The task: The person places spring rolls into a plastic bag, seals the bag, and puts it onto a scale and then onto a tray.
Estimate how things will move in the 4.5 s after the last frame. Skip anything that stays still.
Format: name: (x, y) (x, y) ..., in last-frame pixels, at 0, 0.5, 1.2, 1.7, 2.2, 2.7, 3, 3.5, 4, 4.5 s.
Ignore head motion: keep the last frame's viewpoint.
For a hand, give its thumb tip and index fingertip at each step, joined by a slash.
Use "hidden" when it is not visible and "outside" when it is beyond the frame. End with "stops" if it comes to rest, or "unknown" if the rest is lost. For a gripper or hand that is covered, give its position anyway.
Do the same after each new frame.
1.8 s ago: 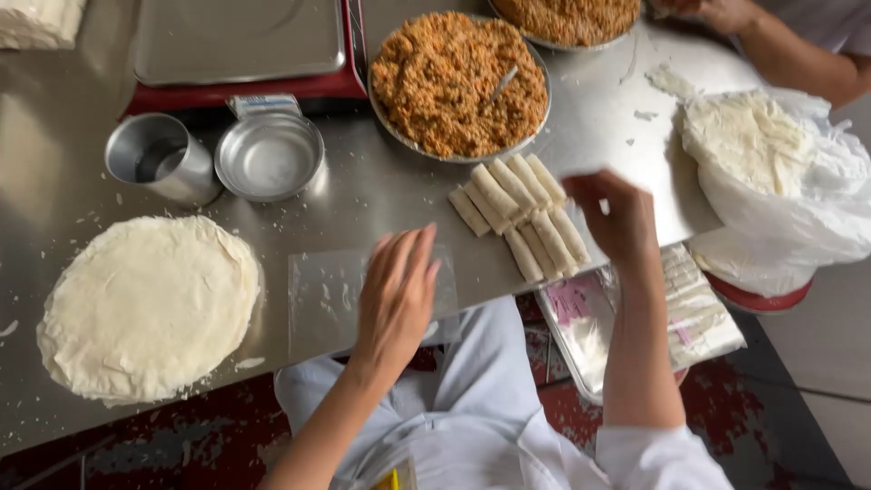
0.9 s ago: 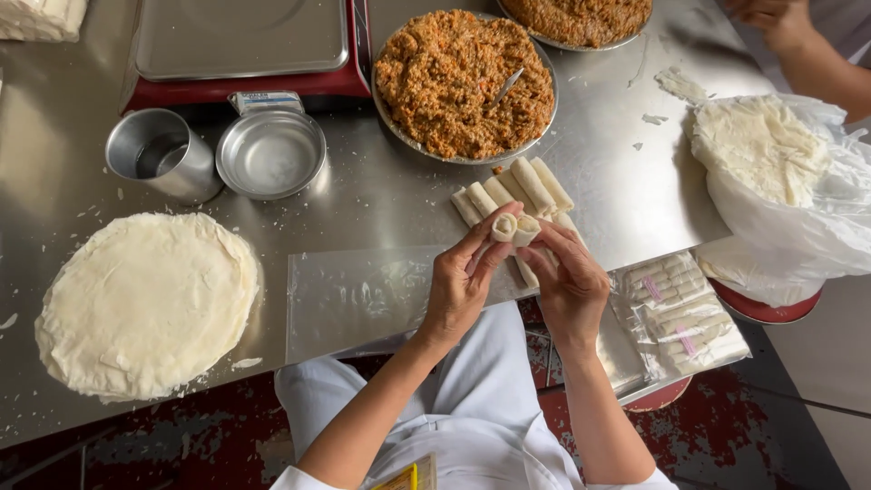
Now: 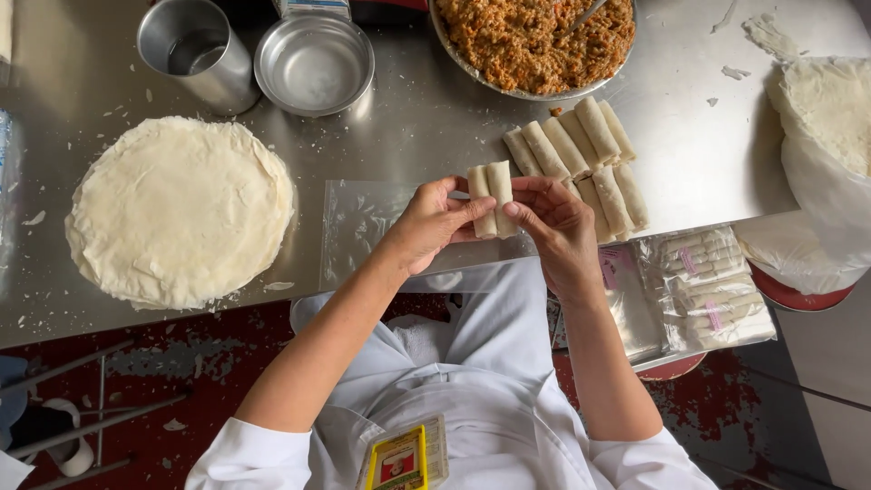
bunch of three spring rolls: (491, 200) (494, 221) (495, 235) (491, 243) (521, 258) (633, 269) (665, 264) (589, 198) (494, 211) (462, 256)
left hand: (497, 198)/(492, 192) (496, 229)/(496, 208) (491, 242)/(490, 208) (494, 247)/(493, 210) (513, 240)/(521, 221) (605, 133)/(567, 107) (607, 130)/(596, 98) (563, 210)/(566, 167) (475, 216)/(466, 188) (444, 231)/(460, 217)
right hand: (499, 206)/(510, 182) (494, 236)/(507, 212) (509, 237)/(513, 206) (507, 252)/(511, 217) (514, 286)/(547, 217) (640, 297)/(651, 259) (673, 293)/(685, 257) (593, 223)/(630, 189) (494, 234)/(523, 193) (460, 278)/(466, 222)

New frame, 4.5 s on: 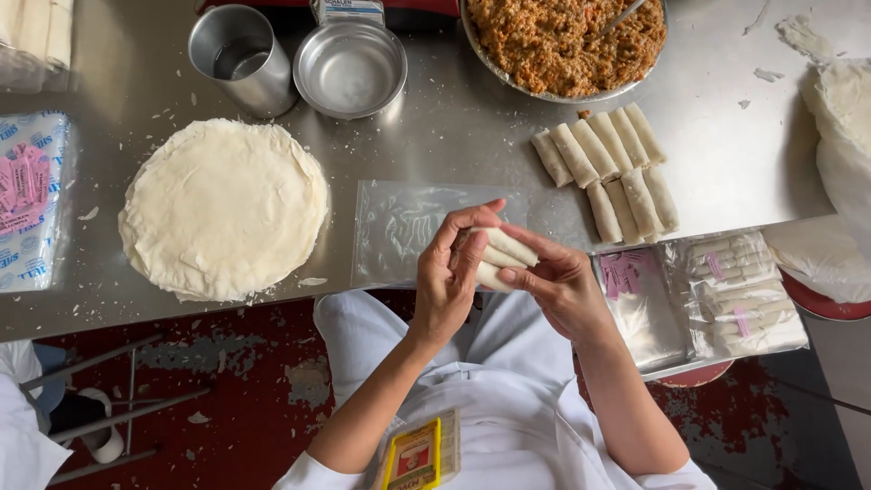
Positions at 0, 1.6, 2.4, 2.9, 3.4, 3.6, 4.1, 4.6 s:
clear plastic bag: (429, 234) (447, 221) (492, 245) (454, 238) (462, 226) (475, 227) (471, 220) (471, 220)
bunch of three spring rolls: (498, 257) (519, 287) (460, 230) (423, 242) (423, 231) (430, 225) (418, 234) (418, 234)
bunch of three spring rolls: (562, 157) (562, 157) (562, 157) (562, 157) (562, 157) (562, 157) (562, 166) (570, 191)
left hand: (485, 232)/(500, 218) (514, 263)/(510, 245) (523, 323)/(526, 325) (401, 258)/(395, 204) (453, 245)/(450, 197) (460, 244)/(468, 207) (551, 169)/(543, 151) (558, 196)/(570, 162)
right hand: (494, 279)/(501, 224) (525, 316)/(524, 276) (472, 252)/(477, 217) (442, 270)/(429, 206) (443, 259)/(429, 211) (546, 289)/(515, 255) (571, 180)/(583, 170) (558, 208)/(577, 176)

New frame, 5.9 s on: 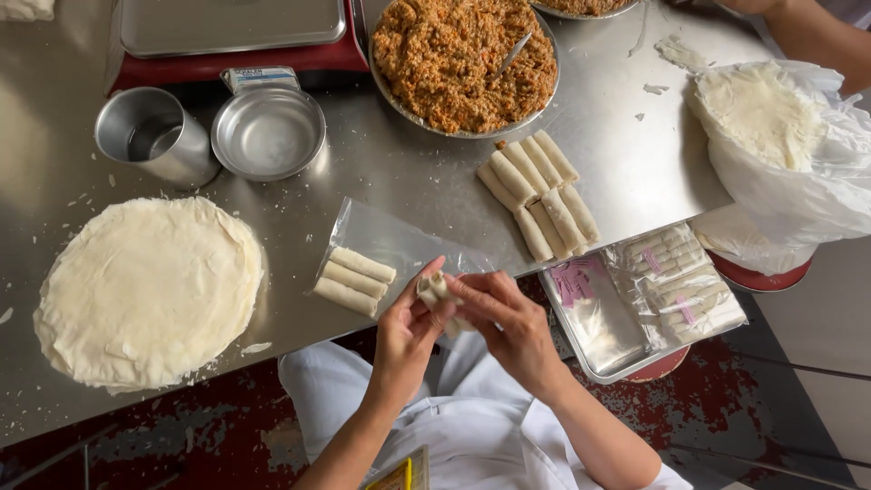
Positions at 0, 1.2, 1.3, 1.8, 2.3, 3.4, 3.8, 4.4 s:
bunch of three spring rolls: (440, 295) (466, 270) (487, 267) (454, 285) (424, 276) (421, 282) (437, 288) (506, 298)
left hand: (451, 300)/(443, 260) (486, 286)/(468, 237) (502, 279)/(494, 236) (451, 281)/(447, 244) (415, 272)/(400, 232) (412, 287)/(399, 243) (418, 290)/(397, 235) (468, 302)/(462, 248)
right hand: (456, 309)/(442, 279) (551, 236)/(554, 221) (528, 253)/(531, 234) (482, 275)/(468, 246) (475, 245)/(458, 225) (443, 303)/(446, 250) (466, 279)/(466, 255) (518, 309)/(520, 272)

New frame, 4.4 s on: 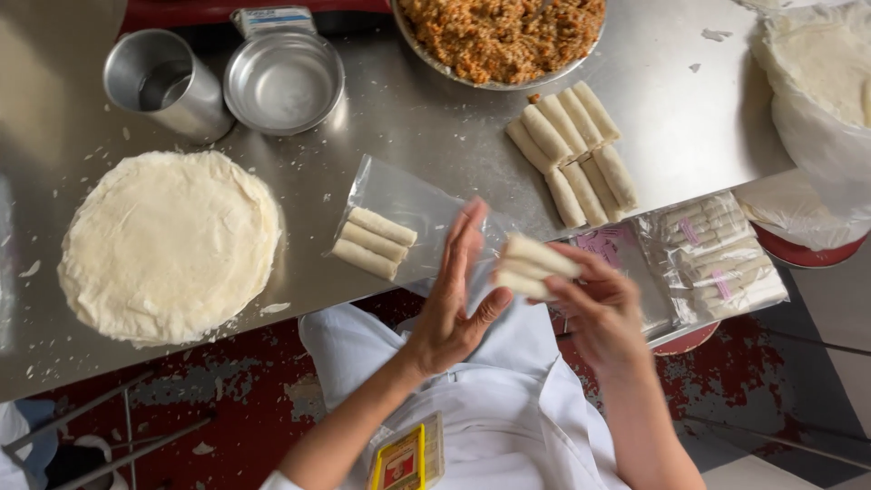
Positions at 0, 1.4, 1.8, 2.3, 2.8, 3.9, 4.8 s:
clear plastic bag: (419, 229) (433, 222) (432, 223) (420, 224) (419, 235) (386, 238) (399, 235)
bunch of three spring rolls: (536, 268) (462, 202) (441, 202) (396, 210) (400, 215) (365, 210) (365, 210)
left hand: (498, 271)/(493, 213) (410, 281)/(392, 234) (446, 241)/(417, 222) (466, 168)/(477, 172) (462, 163)/(455, 185) (325, 243)/(286, 194) (461, 185)/(463, 189)
right hand: (549, 280)/(552, 241) (473, 212)/(460, 178) (469, 192)/(441, 158) (451, 206)/(444, 180) (419, 224)/(417, 225) (423, 229)/(394, 216) (430, 219)/(430, 247)

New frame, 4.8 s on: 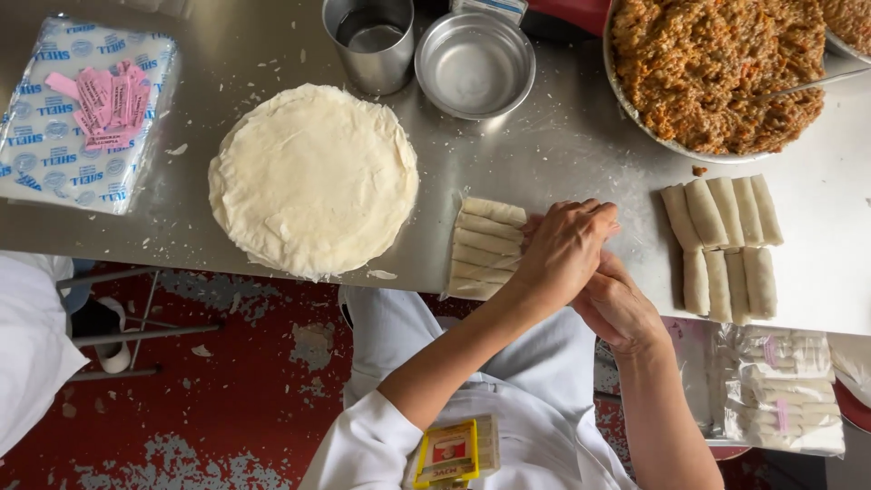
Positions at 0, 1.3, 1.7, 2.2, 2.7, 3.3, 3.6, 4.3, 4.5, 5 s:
clear plastic bag: (520, 253) (559, 261) (546, 255) stops
bunch of three spring rolls: (694, 215) (694, 215) (694, 206) (722, 220) (722, 230) (614, 265) (597, 272) (572, 270) (575, 267) (592, 292)
left hand: (606, 232)/(608, 237) (593, 285)/(593, 220) (669, 230)/(671, 192) (686, 243)/(696, 185) (723, 215)/(734, 174) (610, 265)/(610, 244) (602, 293)/(594, 260) (576, 260)/(586, 244) (581, 256)/(591, 241) (590, 293)/(613, 252)
right hand: (567, 253)/(557, 280) (711, 305)/(695, 278) (697, 231)/(716, 218) (747, 231)/(771, 218) (724, 245)/(741, 220) (629, 278)/(650, 248) (606, 309)/(628, 274) (706, 217)/(732, 207) (726, 211)/(754, 203) (598, 294)/(614, 276)

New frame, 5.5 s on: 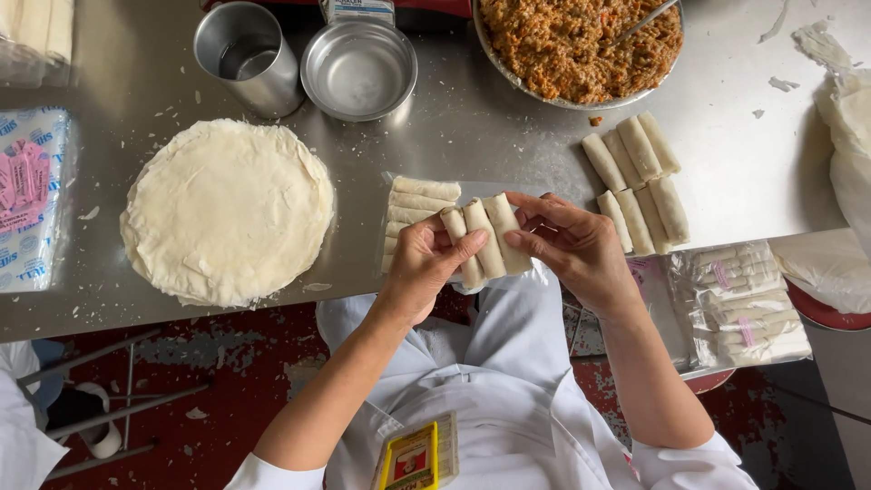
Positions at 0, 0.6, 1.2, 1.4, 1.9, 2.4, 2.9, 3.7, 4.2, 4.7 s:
bunch of three spring rolls: (485, 240) (474, 224) (620, 241) (623, 247) (574, 259) (556, 254) (563, 269) (623, 268) (612, 267) (556, 269)
left hand: (483, 230)/(475, 231) (479, 226)/(452, 182) (523, 194)/(547, 167) (586, 246)/(593, 188) (564, 269)/(552, 200) (579, 283)/(531, 207) (553, 287)/(553, 267) (540, 206)/(571, 218) (529, 237)/(538, 203) (543, 224)/(544, 198)
right hand: (508, 237)/(513, 199) (492, 249)/(507, 187) (635, 264)/(643, 233) (636, 272)/(652, 239) (591, 281)/(606, 249) (560, 281)/(576, 248) (566, 293)/(585, 257) (631, 291)/(656, 263) (624, 288)/(651, 259) (576, 279)/(578, 248)

